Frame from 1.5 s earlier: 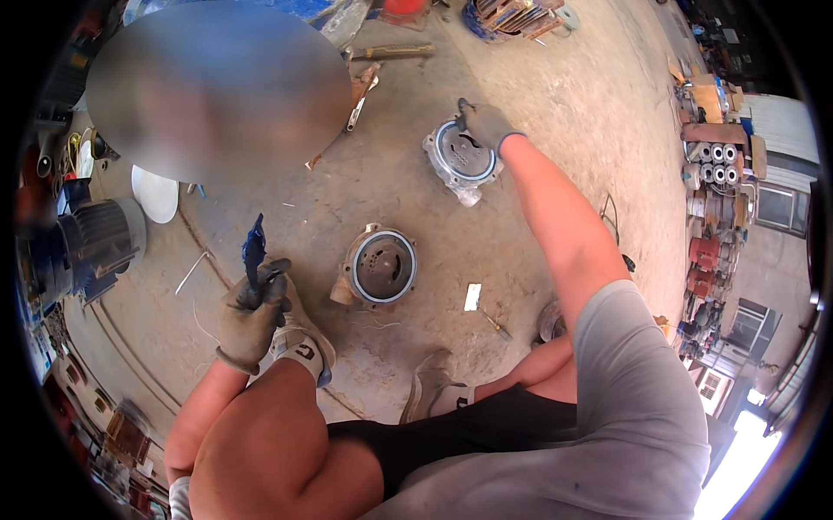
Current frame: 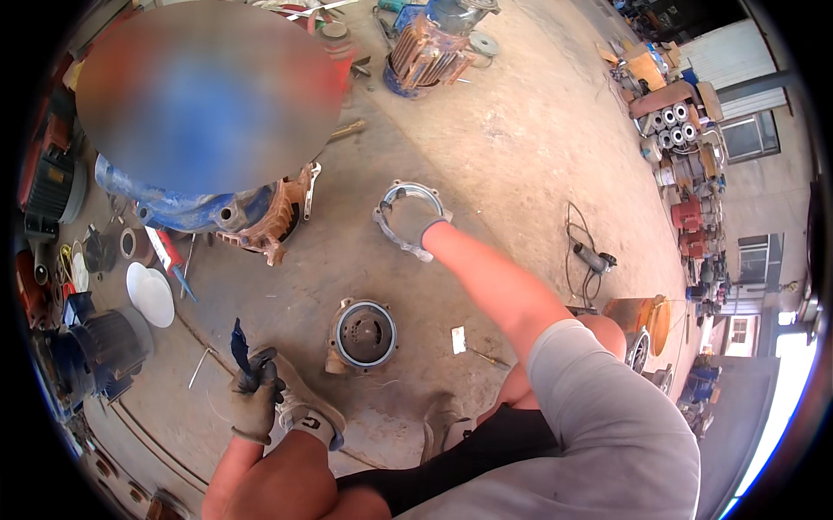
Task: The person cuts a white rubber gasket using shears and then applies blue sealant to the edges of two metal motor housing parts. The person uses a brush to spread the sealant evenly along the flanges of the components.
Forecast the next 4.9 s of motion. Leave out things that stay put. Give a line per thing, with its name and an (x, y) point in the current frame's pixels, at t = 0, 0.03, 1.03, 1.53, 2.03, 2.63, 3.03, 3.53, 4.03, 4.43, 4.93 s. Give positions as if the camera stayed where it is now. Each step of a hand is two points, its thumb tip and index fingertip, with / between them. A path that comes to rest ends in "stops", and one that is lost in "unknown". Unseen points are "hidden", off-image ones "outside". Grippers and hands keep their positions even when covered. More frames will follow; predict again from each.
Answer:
right hand: (387, 214)/(395, 213) (390, 213)/(397, 213) (379, 217)/(387, 217) (437, 212)/(447, 225) (439, 219)/(443, 220) (419, 248)/(416, 237) (397, 225)/(401, 219) (447, 215)/(452, 219) (449, 201)/(446, 213) (407, 184)/(411, 189) (439, 190)/(449, 207)

